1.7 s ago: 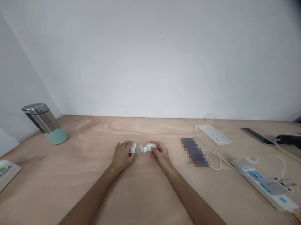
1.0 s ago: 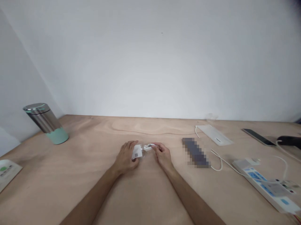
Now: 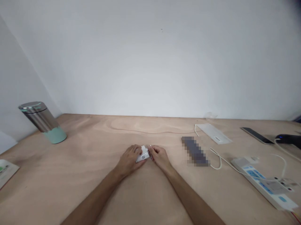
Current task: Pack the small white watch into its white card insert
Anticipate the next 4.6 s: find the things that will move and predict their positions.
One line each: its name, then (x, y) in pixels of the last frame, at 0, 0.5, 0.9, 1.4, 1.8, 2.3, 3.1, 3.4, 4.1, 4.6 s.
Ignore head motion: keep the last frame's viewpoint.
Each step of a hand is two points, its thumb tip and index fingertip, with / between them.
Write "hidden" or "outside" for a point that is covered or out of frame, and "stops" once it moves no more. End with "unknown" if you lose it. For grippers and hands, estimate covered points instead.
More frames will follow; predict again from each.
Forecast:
white card insert in clear sleeve: (142, 154) (141, 154) (141, 153) (141, 153) (141, 153) (140, 154) (141, 152) (139, 151) (141, 147) (143, 148)
left hand: (144, 159)/(142, 155) (144, 158)/(142, 154) (143, 157)/(143, 154) (143, 158)/(143, 155) (143, 158)/(143, 154) (142, 158)/(146, 150) (137, 158)/(145, 150) (135, 155)/(142, 147) (136, 150)/(134, 139) (137, 154)/(139, 139)
right hand: (149, 146)/(149, 154) (145, 152)/(144, 156) (145, 151)/(144, 152) (153, 147)/(153, 142) (149, 149)/(149, 142) (148, 153)/(144, 147) (150, 152)/(144, 149) (151, 153)/(143, 149) (150, 149)/(147, 147) (151, 148)/(152, 139)

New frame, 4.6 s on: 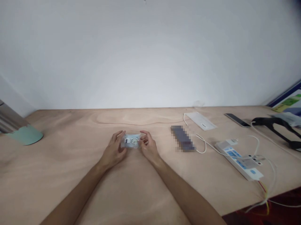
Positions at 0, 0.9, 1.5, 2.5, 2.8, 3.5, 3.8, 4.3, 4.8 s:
left hand: (125, 148)/(127, 132) (127, 151)/(130, 139) (124, 144)/(123, 135) (125, 144)/(126, 139) (125, 146)/(130, 137) (124, 147)/(129, 139) (124, 146)/(129, 140) (124, 146)/(130, 141) (134, 152)/(135, 139)
right hand: (140, 140)/(140, 131) (140, 140)/(140, 137) (143, 141)/(138, 136) (139, 139)/(141, 134) (136, 143)/(138, 136) (142, 142)/(138, 139) (139, 145)/(137, 140) (139, 146)/(136, 143) (138, 145)/(137, 142)

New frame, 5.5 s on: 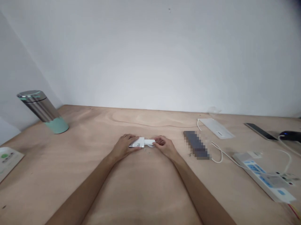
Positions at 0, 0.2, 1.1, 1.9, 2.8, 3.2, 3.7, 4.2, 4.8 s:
white card insert in clear sleeve: (138, 143) (138, 143) (137, 142) (133, 141) (126, 140) stops
left hand: (140, 148)/(140, 138) (140, 147)/(140, 138) (139, 145)/(136, 139) (136, 143)/(134, 136) (138, 147)/(147, 140) (143, 148)/(146, 143) (143, 143)/(140, 142) (143, 143)/(140, 143) (141, 143)/(144, 139)
right hand: (153, 143)/(153, 140) (154, 143)/(152, 139) (148, 148)/(148, 144) (152, 139)/(153, 136) (154, 138)/(154, 136) (153, 138)/(151, 138) (150, 141)/(149, 139) (150, 140)/(151, 142) (151, 140)/(150, 138)

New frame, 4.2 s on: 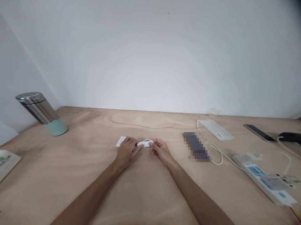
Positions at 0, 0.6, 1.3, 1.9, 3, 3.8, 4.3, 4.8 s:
white card insert in clear sleeve: (124, 142) (124, 142) (129, 142) (136, 145) (140, 148) stops
left hand: (142, 145)/(140, 145) (141, 145)/(143, 141) (135, 151)/(139, 134) (141, 150)/(139, 138) (144, 154)/(139, 151) (144, 151)/(141, 148) (143, 152)/(143, 145) (144, 152)/(145, 146)
right hand: (150, 142)/(150, 144) (151, 142)/(149, 140) (152, 139)/(151, 140) (149, 141)/(152, 141) (146, 145)/(146, 153) (143, 150)/(141, 149) (147, 147)/(145, 143) (155, 144)/(153, 138)

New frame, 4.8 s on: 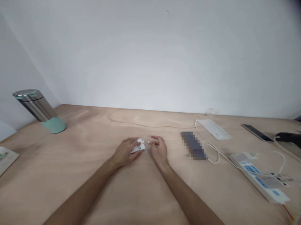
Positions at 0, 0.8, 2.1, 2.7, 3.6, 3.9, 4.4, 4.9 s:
white card insert in clear sleeve: (139, 146) (140, 143) (138, 144) (140, 141) (139, 143) (138, 141) (140, 139) (140, 140)
left hand: (141, 150)/(143, 144) (141, 148)/(141, 141) (135, 147)/(135, 142) (135, 139)/(133, 132) (133, 141)/(135, 139) (133, 138)/(132, 133) (133, 141)/(129, 131) (131, 140)/(132, 137)
right hand: (153, 142)/(151, 137) (152, 139)/(152, 136) (146, 146)/(142, 140) (146, 141)/(144, 142) (148, 144)/(143, 141) (148, 143)/(143, 141) (148, 142)/(145, 138) (149, 140)/(151, 133)

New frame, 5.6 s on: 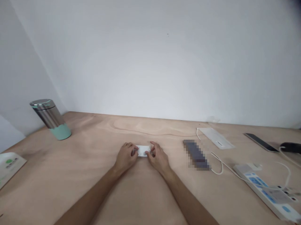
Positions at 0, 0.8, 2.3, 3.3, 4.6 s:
white card insert in clear sleeve: (143, 151) (143, 150) (141, 153) (135, 151) (132, 147)
left hand: (136, 151)/(139, 150) (133, 154)/(139, 141) (143, 160)/(144, 149) (136, 156)/(137, 147) (143, 156)/(144, 143)
right hand: (148, 151)/(150, 143) (152, 152)/(150, 146) (149, 154)/(148, 150) (151, 153)/(146, 148) (154, 146)/(151, 146)

